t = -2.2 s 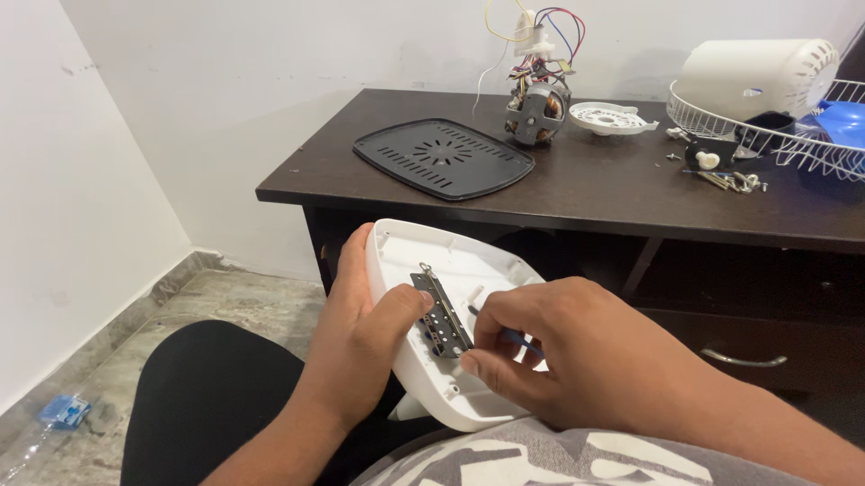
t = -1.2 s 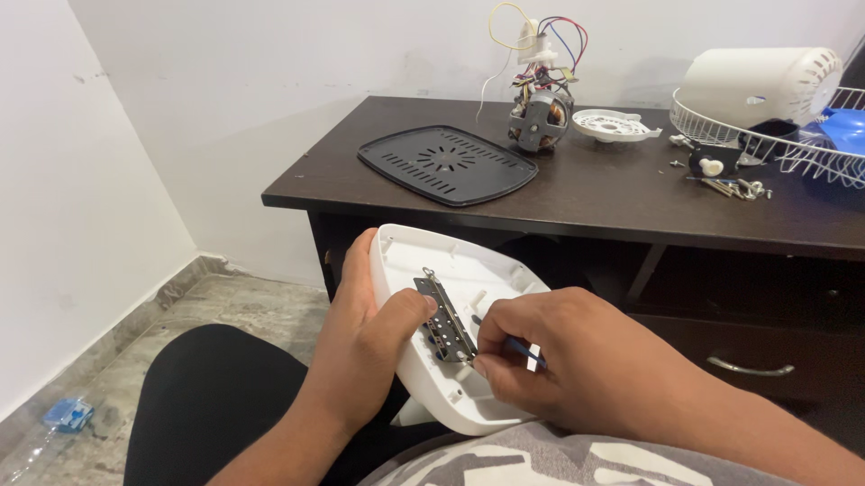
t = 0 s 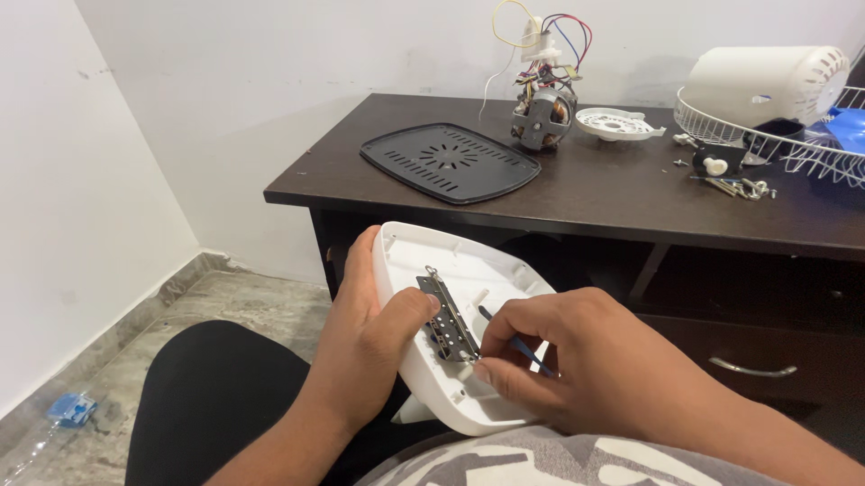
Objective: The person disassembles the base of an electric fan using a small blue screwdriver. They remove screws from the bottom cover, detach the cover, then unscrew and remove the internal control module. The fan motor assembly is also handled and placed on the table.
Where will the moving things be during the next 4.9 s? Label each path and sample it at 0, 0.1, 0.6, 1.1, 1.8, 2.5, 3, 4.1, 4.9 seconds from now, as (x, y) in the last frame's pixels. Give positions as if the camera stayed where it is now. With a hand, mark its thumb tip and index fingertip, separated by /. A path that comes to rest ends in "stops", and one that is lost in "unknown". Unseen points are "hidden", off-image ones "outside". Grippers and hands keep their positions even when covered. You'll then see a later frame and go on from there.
white plastic fan base: (481, 321) (480, 320) (487, 324) (483, 320) (486, 319) (486, 337) (465, 350) (465, 350) (477, 347)
small blue screwdriver: (520, 344) (520, 347) (541, 307) hidden hidden (457, 222) (463, 230) (446, 242) (453, 244)
black switch module with blue buttons: (447, 317) (447, 317) (446, 314) (433, 310) (427, 307) (428, 324) (447, 343) stops
small metal screw: (476, 360) (474, 359) hidden hidden (528, 173) stops
left hand: (420, 299)/(396, 228) (421, 298)/(397, 231) (417, 291)/(398, 228) (404, 283)/(398, 225) (396, 285)/(395, 232) (392, 297)/(385, 206) (370, 168)/(378, 197) (401, 209)/(419, 177) (413, 229)/(430, 213)
right hand: (487, 380)/(494, 362) (487, 378)/(495, 362) (504, 317)/(516, 314) (554, 151)/(556, 159) (559, 140)/(551, 135) (465, 230)/(466, 229) (461, 234)/(458, 226) (438, 245)/(453, 218) (444, 248)/(443, 195)

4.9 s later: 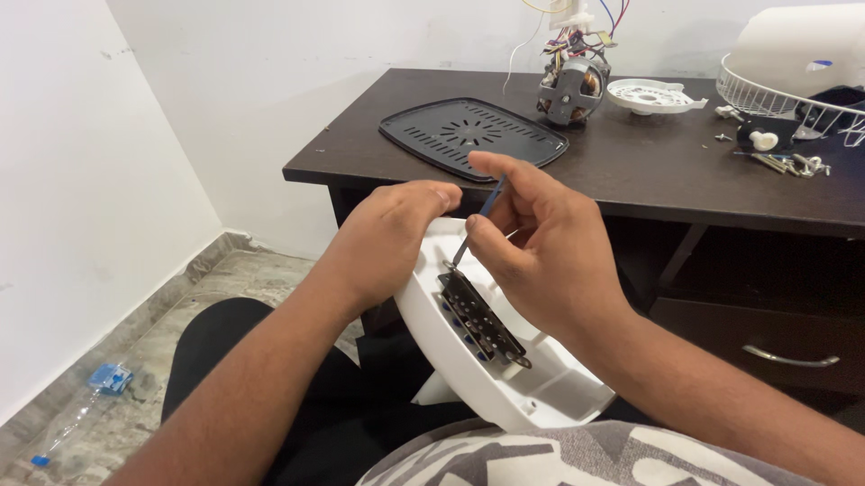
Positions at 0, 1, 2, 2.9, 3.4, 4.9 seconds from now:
small blue screwdriver: (480, 220) (483, 223) (468, 226) (463, 226) (464, 230) (454, 237)
left hand: (437, 205)/(455, 189) (438, 235)/(479, 214) (455, 247)/(472, 246) (457, 249)/(465, 246) (462, 245)/(471, 249) (451, 256)/(450, 256)
right hand: (471, 225)/(470, 168) (484, 205)/(466, 196) (470, 205)/(455, 216) (464, 205)/(462, 203) (470, 212)/(469, 214) (458, 206)/(463, 211)

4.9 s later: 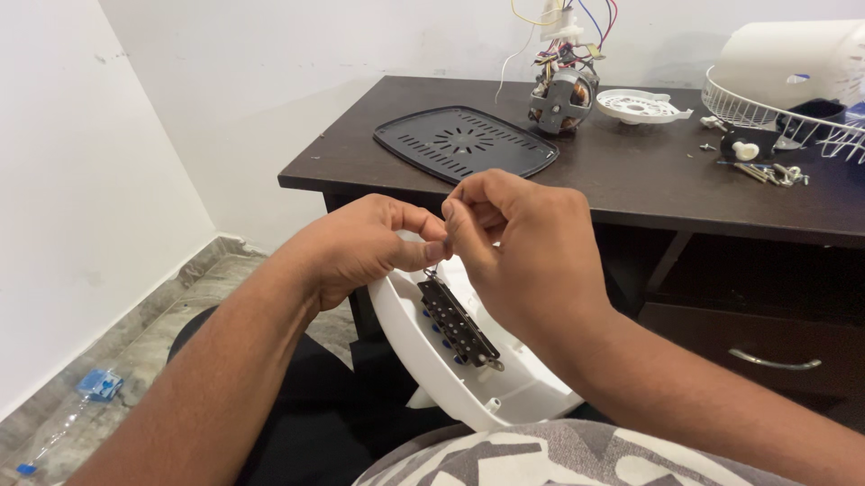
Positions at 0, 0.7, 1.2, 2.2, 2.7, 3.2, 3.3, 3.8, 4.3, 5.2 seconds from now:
left hand: (444, 259)/(443, 259) (443, 259)/(452, 254) (442, 256)/(448, 251) (444, 233)/(457, 251) (444, 224)/(462, 247) (444, 219)/(463, 247) (445, 218)/(465, 251) (445, 215)/(465, 249) (445, 241)/(465, 256) (442, 256)/(451, 254)

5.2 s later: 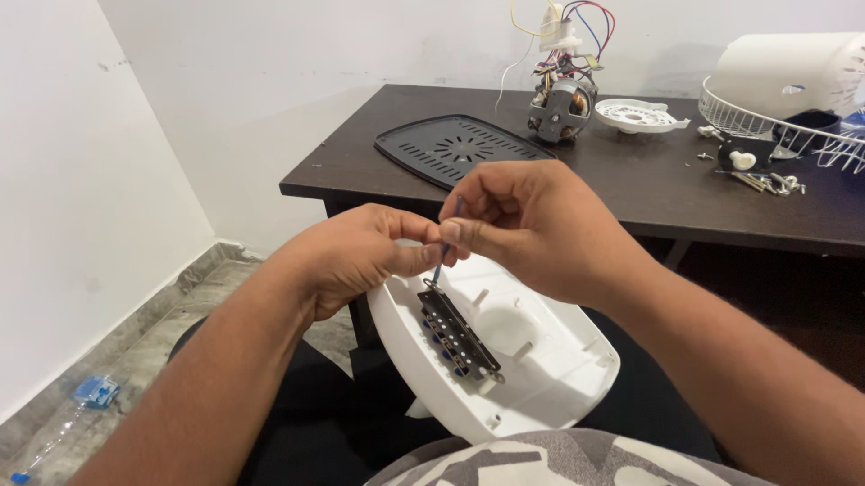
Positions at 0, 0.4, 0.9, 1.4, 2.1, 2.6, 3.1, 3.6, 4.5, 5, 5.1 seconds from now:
right hand: (444, 230)/(451, 234) (452, 226)/(452, 218) (452, 225)/(440, 233) (445, 220)/(440, 226) (448, 222)/(439, 223) (444, 241)/(434, 250) (439, 228)/(439, 244) (444, 225)/(440, 217) (447, 218)/(444, 212) (445, 223)/(430, 216) (448, 222)/(436, 203)

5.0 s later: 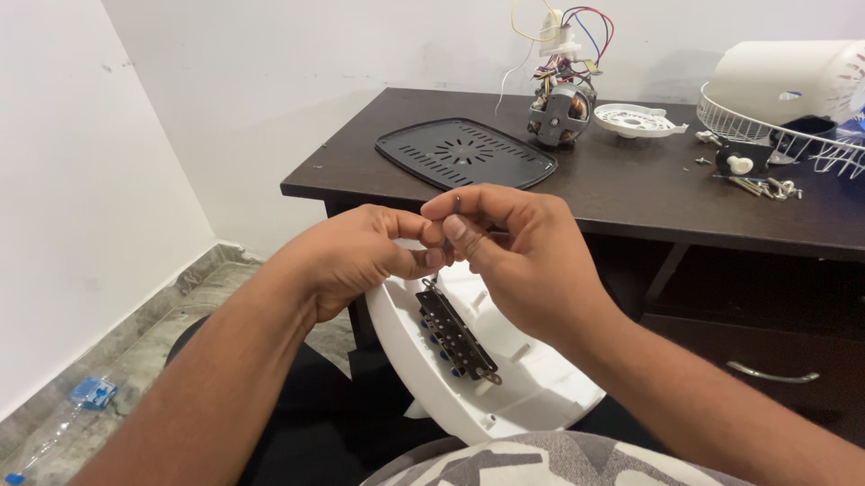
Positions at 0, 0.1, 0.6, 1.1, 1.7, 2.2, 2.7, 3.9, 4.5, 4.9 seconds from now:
small blue screwdriver: (447, 243) (448, 240) (448, 237) (448, 235) (447, 240) (446, 237) (446, 241) (449, 238) (469, 249) (481, 256)
left hand: (437, 271)/(447, 260) (439, 269)/(445, 258) (445, 257)/(453, 257) (444, 261)/(453, 256) (441, 265)/(448, 262) (438, 264)/(444, 261) (436, 266)/(454, 263) (444, 262)/(452, 261) (437, 228)/(457, 241) (436, 222)/(441, 209)
right hand: (446, 224)/(431, 217) (449, 223)/(438, 204) (449, 217)/(440, 208) (461, 204)/(450, 205) (450, 214)/(442, 219) (455, 216)/(453, 213) (450, 218)/(448, 229) (452, 221)/(453, 221) (486, 206)/(465, 226) (429, 273)/(450, 292)

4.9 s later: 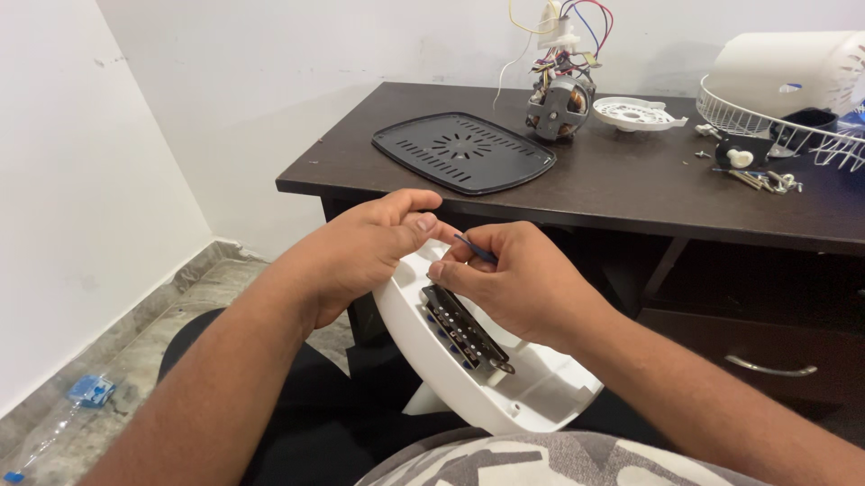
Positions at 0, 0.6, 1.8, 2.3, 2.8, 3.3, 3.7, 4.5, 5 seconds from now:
white plastic fan base: (488, 337) (493, 329) (478, 331) (473, 344) (505, 354) (506, 348) (511, 338) (510, 338) (506, 331)
small blue screwdriver: (478, 251) hidden hidden hidden (624, 168) stops
black switch module with blue buttons: (465, 328) (465, 328) (465, 328) (465, 328) (499, 337) (517, 321) (578, 273) (721, 170) (706, 132)
left hand: (433, 217)/(438, 204) (435, 213)/(444, 216) (405, 224)/(436, 226) (387, 217)/(416, 227) (461, 230)/(489, 236) (453, 226)/(482, 234) (444, 223)/(472, 228) (439, 220)/(467, 226) (432, 214)/(457, 222)
right hand: (426, 268)/(448, 287) (531, 154)/(545, 154) (601, 149)/(607, 128) (610, 146)/(649, 90) (478, 335)/(496, 350) (494, 343)/(502, 319) (592, 248)/(555, 243) (734, 128)/(692, 157) (698, 104)/(682, 122)

